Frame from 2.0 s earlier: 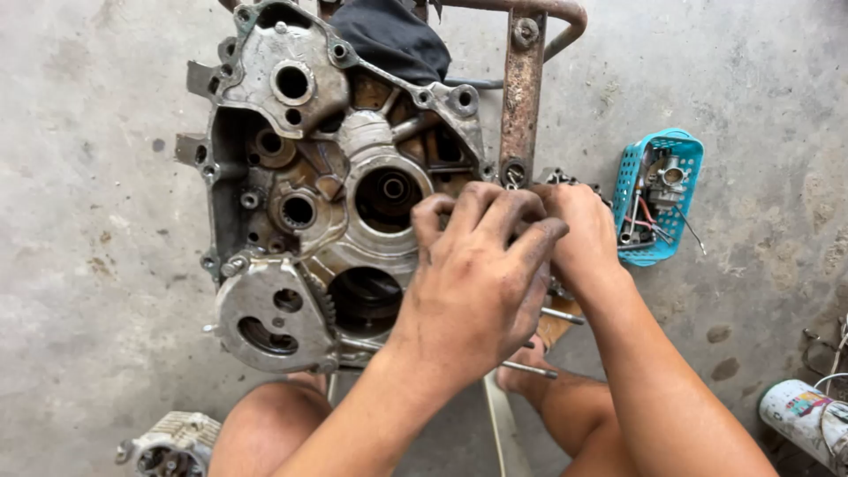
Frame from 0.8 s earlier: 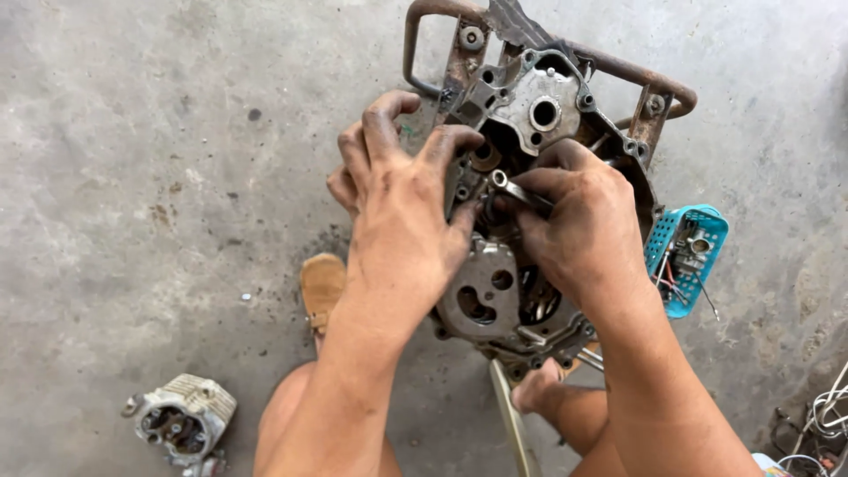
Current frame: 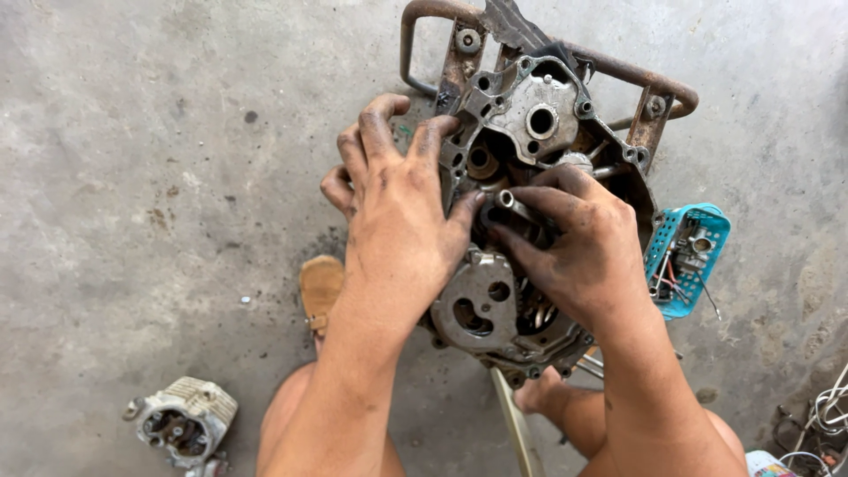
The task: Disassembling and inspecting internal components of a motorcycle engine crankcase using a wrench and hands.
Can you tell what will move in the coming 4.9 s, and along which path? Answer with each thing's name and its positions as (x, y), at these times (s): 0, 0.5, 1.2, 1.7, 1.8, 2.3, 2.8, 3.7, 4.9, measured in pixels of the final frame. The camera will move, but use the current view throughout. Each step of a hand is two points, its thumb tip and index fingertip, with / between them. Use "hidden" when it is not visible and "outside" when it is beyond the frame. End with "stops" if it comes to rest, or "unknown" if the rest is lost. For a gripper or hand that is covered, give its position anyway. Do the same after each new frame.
silver combination wrench: (527, 215) (516, 189) (583, 237) (499, 236) (496, 233) (516, 226) (511, 230) (522, 235) (547, 210)
left hand: (469, 201)/(447, 125) (460, 189)/(451, 121) (489, 233)/(480, 205) (453, 193)/(467, 187) (451, 208)/(456, 189) (448, 202)/(463, 183) (468, 204)/(460, 191) (467, 199)/(457, 188) (469, 198)/(465, 188)
right hand: (503, 232)/(509, 197) (515, 201)/(501, 161) (592, 258)/(589, 227) (510, 262)/(508, 233) (505, 256)/(506, 230) (513, 243)/(507, 215) (507, 237)/(504, 192) (545, 252)/(531, 224) (594, 212)/(583, 191)

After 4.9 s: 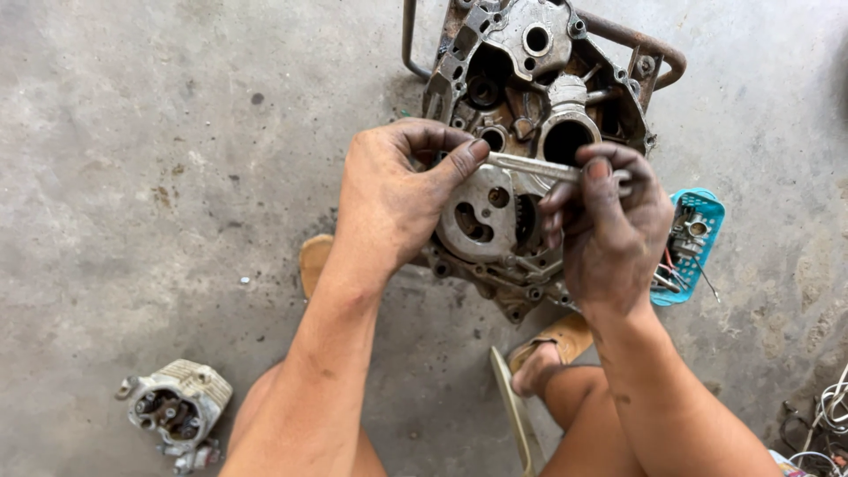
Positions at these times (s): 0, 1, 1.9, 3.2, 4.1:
silver combination wrench: (551, 170) (541, 196) (554, 139) (555, 149) (598, 144)
left hand: (478, 156)/(474, 150) (473, 152)/(471, 145) (489, 140)/(467, 146) (484, 149)/(478, 142) (486, 160)/(486, 146)
right hand: (596, 167)/(585, 152) (583, 215)/(560, 193) (617, 114)/(588, 124) (614, 130)/(583, 135) (674, 152)/(642, 149)

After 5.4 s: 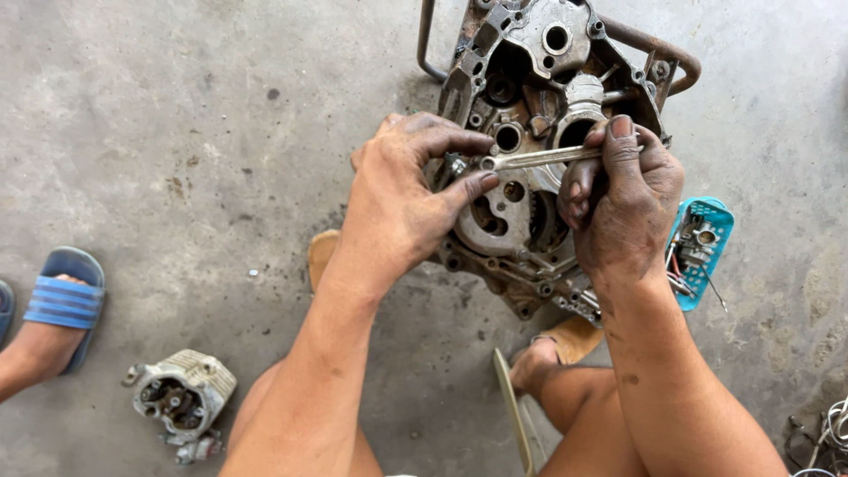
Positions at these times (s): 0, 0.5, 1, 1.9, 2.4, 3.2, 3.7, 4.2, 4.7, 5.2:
silver combination wrench: (559, 155) (561, 132) (542, 195) (585, 156) (567, 143) (548, 194) (561, 137) (532, 205) (565, 145) (528, 210)
left hand: (500, 188)/(490, 144) (499, 169)/(490, 141) (494, 160)/(497, 140) (489, 154)/(486, 144) (503, 168)/(493, 145) (496, 149)/(491, 142) (500, 140)/(487, 130) stops
right hand: (625, 122)/(598, 143) (625, 90)/(602, 113) (597, 230)/(573, 204) (674, 160)/(632, 163) (640, 114)/(605, 130) (603, 217)/(579, 201) (622, 112)/(590, 119) (560, 245)/(554, 213) (619, 135)/(597, 127) (542, 255)/(547, 213)

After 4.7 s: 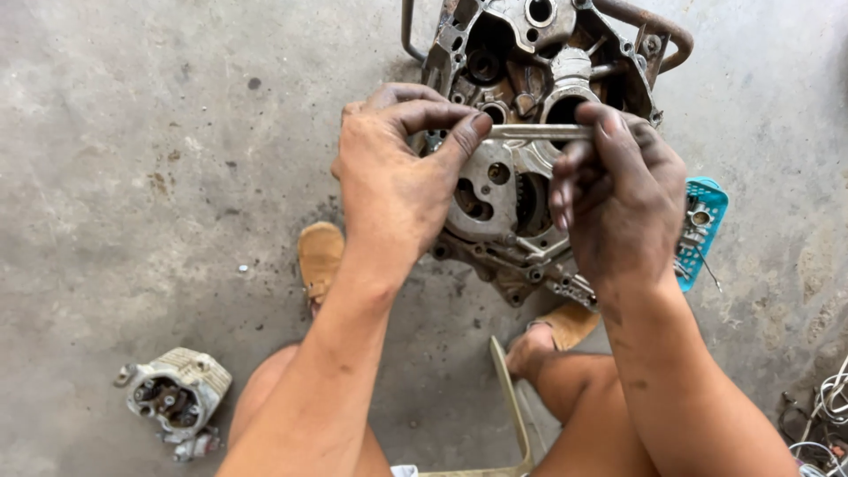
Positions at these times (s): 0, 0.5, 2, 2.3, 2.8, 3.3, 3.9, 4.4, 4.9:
silver combination wrench: (554, 131) (517, 200) (492, 207) (529, 193) (559, 130) (533, 191) (573, 135) (507, 210) (432, 203)
left hand: (488, 129)/(475, 120) (483, 129)/(479, 124) (478, 133)/(475, 134) (475, 129)/(476, 131) (476, 122)/(462, 132) (479, 130)/(466, 126) (476, 126)/(466, 124) (478, 132)/(469, 129) (451, 121)/(452, 120)
right hand: (610, 120)/(587, 112) (532, 247)/(537, 203) (487, 246)/(482, 241) (516, 231)/(525, 209) (587, 128)/(572, 117) (528, 222)/(550, 198) (582, 131)/(574, 122) (497, 227)/(512, 213) (415, 239)/(411, 225)

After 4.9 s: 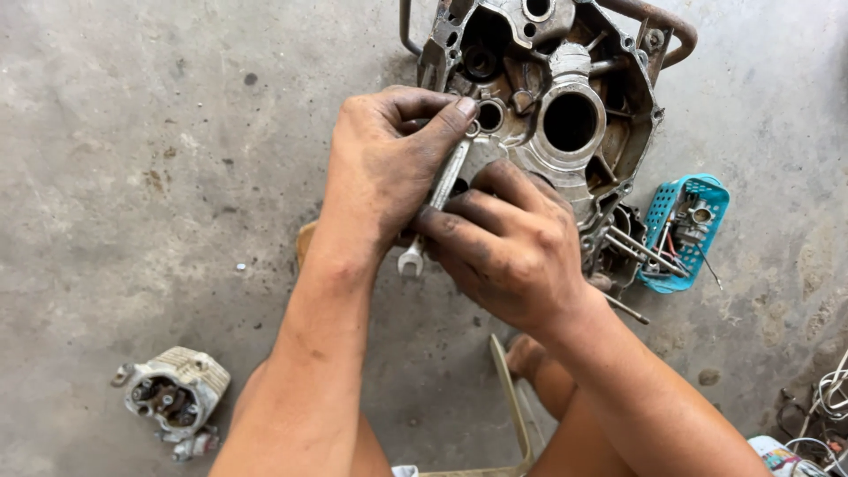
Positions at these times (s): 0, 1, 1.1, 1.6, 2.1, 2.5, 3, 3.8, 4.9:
silver combination wrench: (441, 193) (540, 70) (560, 95) (500, 197) (474, 198) (464, 64) (538, 124) (428, 103) (535, 186)
left hand: (460, 112)/(459, 111) (483, 135)/(475, 120) (485, 140)/(480, 114) (462, 135)/(474, 115) (472, 145)/(466, 144) (370, 61)/(345, 9) (482, 149)/(489, 109) (379, 55)/(382, 52) (465, 146)/(491, 122)
right hand: (423, 230)/(420, 216) (537, 45)/(543, 52) (570, 61)/(605, 52) (517, 236)/(512, 214) (494, 190)/(472, 113) (450, 89)/(473, 21) (548, 111)/(565, 122) (509, 128)/(425, 125) (587, 244)/(558, 235)

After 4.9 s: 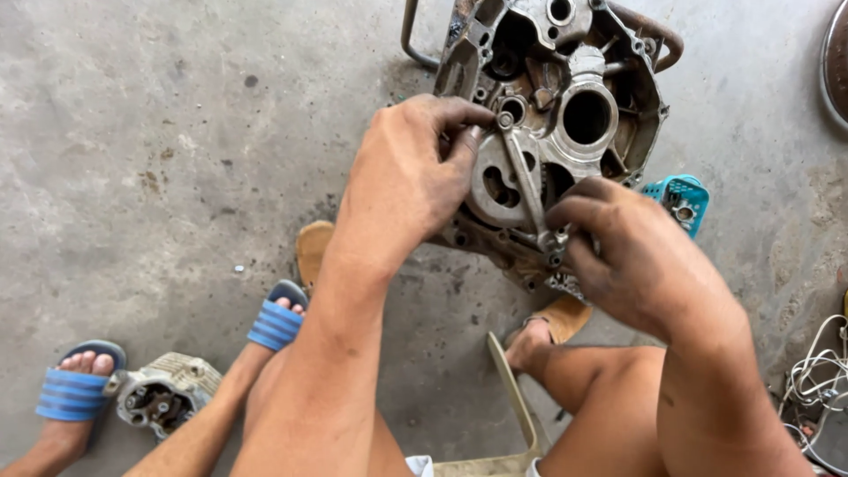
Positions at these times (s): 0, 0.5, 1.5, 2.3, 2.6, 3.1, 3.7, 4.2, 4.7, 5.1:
silver combination wrench: (526, 182) (440, 153) (453, 159) (536, 166) (471, 160) (537, 90) (450, 109) (555, 117) (526, 188) (453, 150)
left hand: (463, 142)/(487, 119) (384, 59)/(398, 65) (419, 91)/(443, 73) (455, 135)/(487, 121) (437, 112)/(462, 98) (443, 130)/(482, 106) (406, 70)/(396, 28) (454, 134)/(484, 121) (448, 137)/(483, 131) (402, 51)/(426, 84)
right hand: (577, 236)/(549, 228) (467, 182)/(420, 176) (515, 197)/(445, 186) (612, 179)/(567, 189) (524, 220)/(450, 196) (615, 112)/(534, 69) (511, 148)/(448, 123) (629, 127)/(578, 107) (585, 210)/(547, 209) (505, 192)/(443, 170)

